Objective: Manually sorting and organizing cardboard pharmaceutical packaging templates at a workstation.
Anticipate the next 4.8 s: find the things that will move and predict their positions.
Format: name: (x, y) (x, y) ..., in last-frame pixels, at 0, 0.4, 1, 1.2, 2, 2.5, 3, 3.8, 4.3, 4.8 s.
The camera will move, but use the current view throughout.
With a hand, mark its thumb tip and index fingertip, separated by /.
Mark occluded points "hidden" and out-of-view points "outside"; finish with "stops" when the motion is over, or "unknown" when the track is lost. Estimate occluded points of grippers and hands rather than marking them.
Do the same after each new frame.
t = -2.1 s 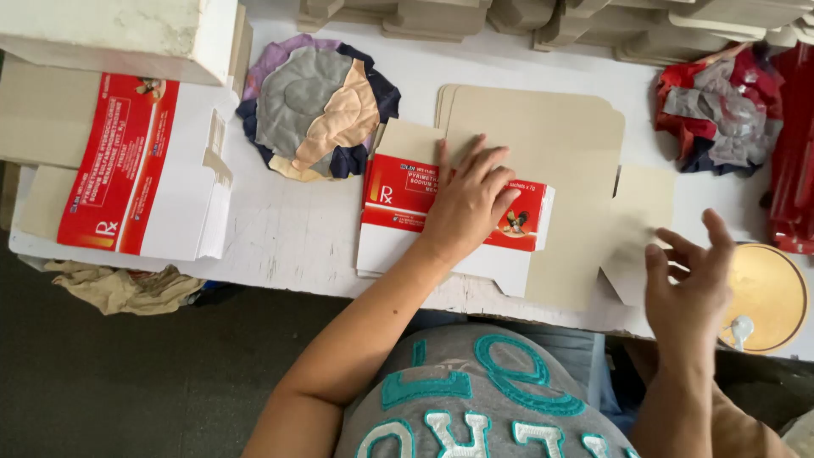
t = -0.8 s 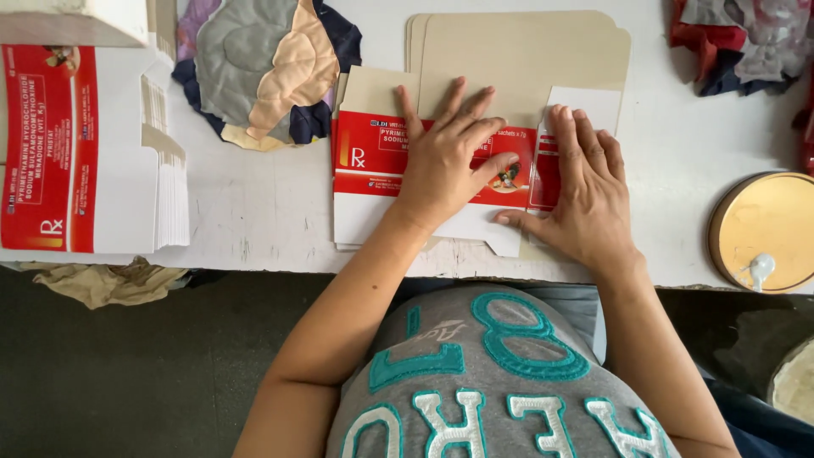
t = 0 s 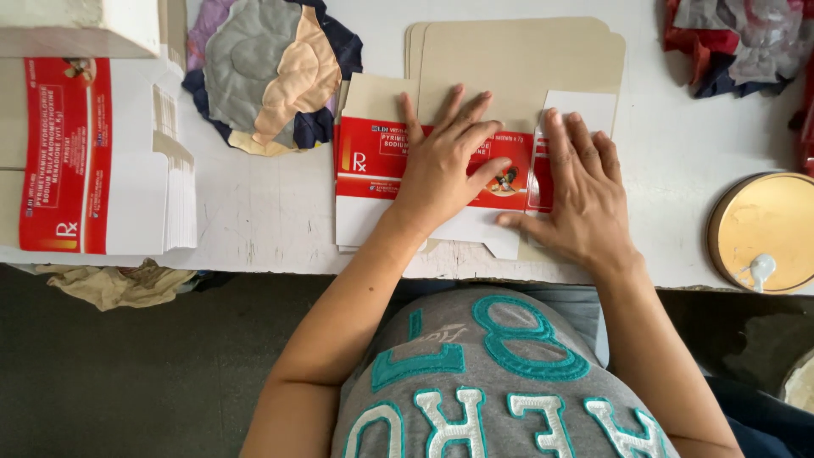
red and white carton blank: (483, 146) (479, 150) (474, 148) (476, 149) (476, 142) (468, 140) (463, 139) (467, 139) (471, 131) (468, 139)
grey, peach and navy cloth pad: (272, 74) (272, 74) (272, 74) (276, 70) (463, 159) (454, 233) (257, 34) stops
left hand: (510, 164)/(497, 131) (398, 150)/(373, 105) (428, 170)/(379, 100) (337, 106)/(308, 57) (515, 171)/(527, 128) (510, 250)/(514, 233) (408, 146)/(389, 90) (415, 152)/(393, 91) (422, 161)/(392, 95) (421, 157)/(397, 89)
right hand: (493, 224)/(558, 114) (534, 175)/(560, 114) (490, 219)/(556, 116) (524, 184)/(560, 118) (548, 177)/(572, 111) (548, 168)/(574, 103) (537, 165)/(566, 101) (536, 165)/(563, 101) (493, 221)/(566, 104) (529, 199)/(607, 98)

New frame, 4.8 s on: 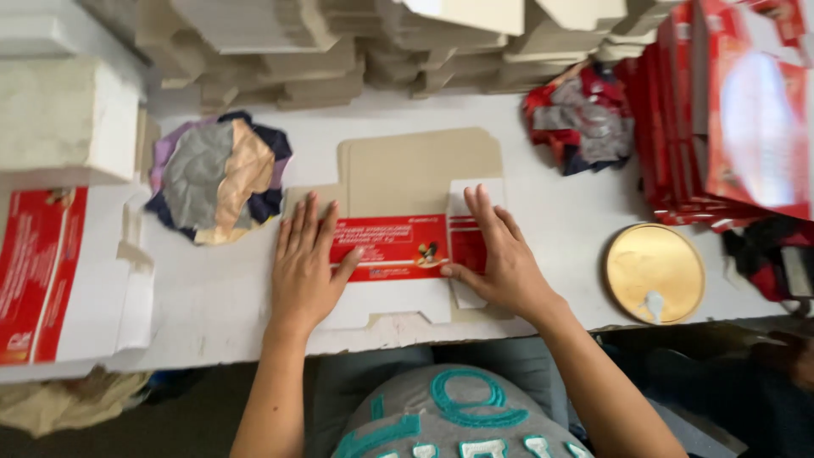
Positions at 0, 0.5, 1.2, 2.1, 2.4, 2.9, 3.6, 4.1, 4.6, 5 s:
red and white carton blank: hidden outside outside outside (416, 224) (415, 215) (412, 226) (415, 230) (420, 221) (415, 222)
left hand: (358, 251)/(331, 203) (364, 249)/(334, 202) (360, 242)/(329, 196) (350, 246)/(318, 202) (243, 227)/(255, 192) (327, 229)/(308, 207) (422, 216)/(413, 193) (428, 221)/(417, 202) stops

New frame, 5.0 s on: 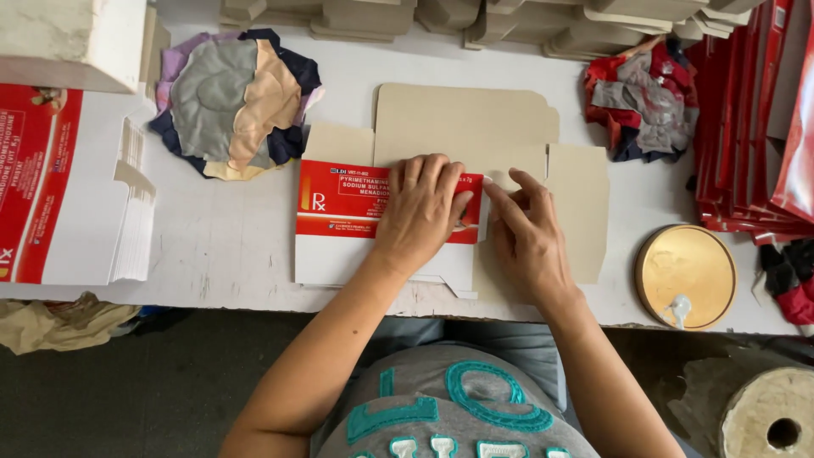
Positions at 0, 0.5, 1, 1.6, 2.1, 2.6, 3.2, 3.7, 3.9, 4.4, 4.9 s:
red and white carton blank: (452, 193) (455, 193) (456, 192) (436, 196) (433, 189) stops
left hand: (470, 194)/(457, 168) (470, 195)/(456, 168) (465, 193)/(454, 165) (462, 195)/(453, 172) (476, 207)/(454, 169) (478, 210)/(455, 170) (480, 216)/(455, 171) (479, 263)/(475, 225) (410, 199)/(401, 182) (388, 187)/(368, 163) (389, 190)/(367, 159)
right hand: (500, 213)/(489, 181) (502, 261)/(482, 228) (524, 274)/(511, 237) (502, 220)/(527, 167) (451, 251)/(500, 166) (447, 258)/(497, 167) (449, 253)/(493, 164) (501, 209)/(512, 155) (470, 222)/(507, 158) (449, 246)/(508, 157) (448, 248)/(504, 160)

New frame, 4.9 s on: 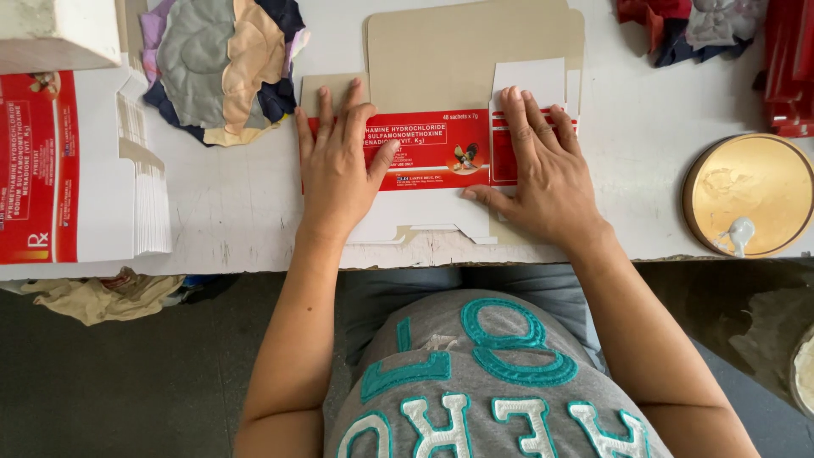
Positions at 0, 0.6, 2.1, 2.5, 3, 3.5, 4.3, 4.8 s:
left hand: (396, 142)/(371, 110) (391, 137)/(368, 90) (446, 152)/(437, 115) (305, 117)/(307, 88) (384, 158)/(365, 117) (464, 151)/(450, 123) (478, 149)/(457, 128) (476, 145)/(459, 123)
right hand: (464, 200)/(520, 93) (469, 189)/(522, 94) (502, 179)/(523, 104) (471, 212)/(513, 115) (476, 222)/(521, 115) (598, 224)/(657, 179) (668, 251)/(699, 236) (509, 163)/(491, 130)

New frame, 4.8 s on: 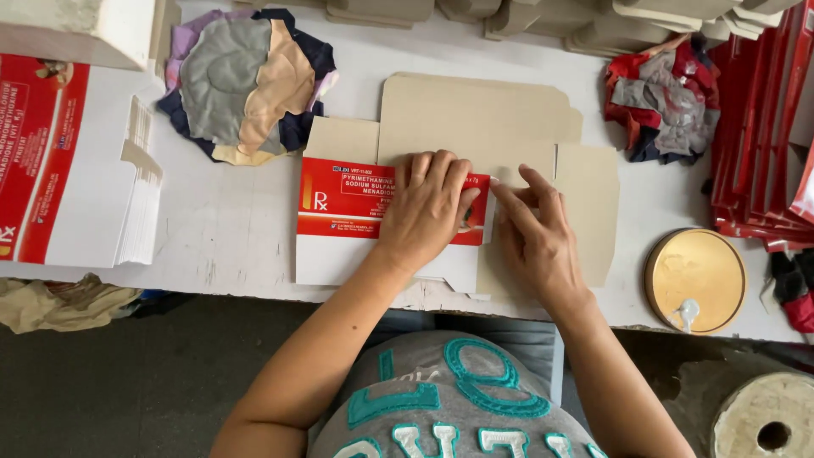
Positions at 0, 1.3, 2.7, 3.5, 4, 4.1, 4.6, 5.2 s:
red and white carton blank: (458, 191) (461, 187) (434, 182) (434, 191) (427, 191) (427, 191) hidden hidden
red and white carton blank: hidden hidden hidden hidden outside outside (464, 193) (480, 193)
left hand: (476, 192)/(462, 171) (470, 191)/(459, 171) (482, 213)/(466, 170) (489, 245)/(483, 203) (483, 252)/(482, 168) (478, 249)/(471, 167) (392, 165)/(384, 130) (392, 188)/(388, 149)
right hand: (506, 214)/(496, 182) (607, 239)/(657, 197) (451, 261)/(507, 166) (503, 217)/(515, 167) outside (571, 5)/outside (495, 227)/(528, 163) (476, 255)/(524, 168)

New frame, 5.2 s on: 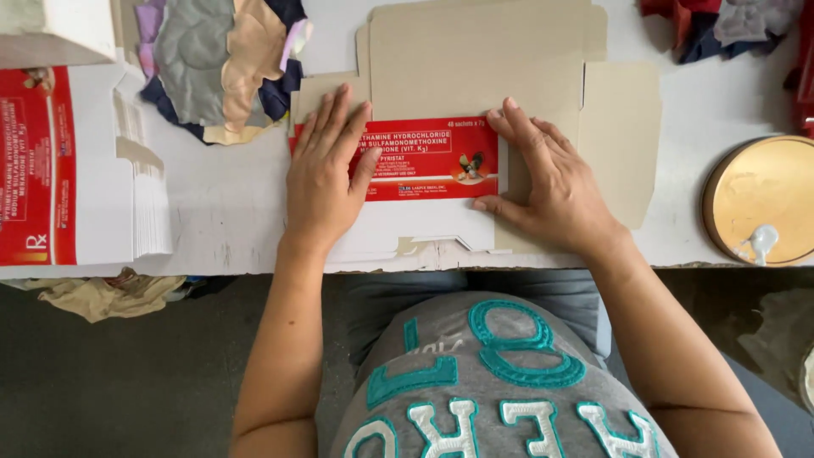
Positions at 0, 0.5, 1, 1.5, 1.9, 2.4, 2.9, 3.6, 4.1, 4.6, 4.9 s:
red and white carton blank: (471, 137) (462, 143) (470, 147) (478, 139) (482, 136) (471, 134) (470, 133) (453, 138) (438, 136) (441, 126) (437, 128)
left hand: (376, 147)/(365, 103) (430, 144)/(449, 100) (491, 134)/(484, 111) (502, 130)/(490, 108) (498, 128)/(487, 104) (491, 127)/(479, 108) (489, 126)/(477, 106) (476, 132)/(475, 108) (483, 135)/(475, 110) (497, 145)/(478, 104) (493, 139)/(476, 104)
right hand: (477, 208)/(514, 99) (468, 211)/(501, 112) (722, 256)/(795, 231) (710, 250)/(747, 243) (533, 160)/(525, 120) (525, 169)/(507, 132) (528, 214)/(506, 179) (631, 172)/(679, 108) (511, 160)/(519, 103) (466, 199)/(520, 94) (466, 197)/(521, 96)

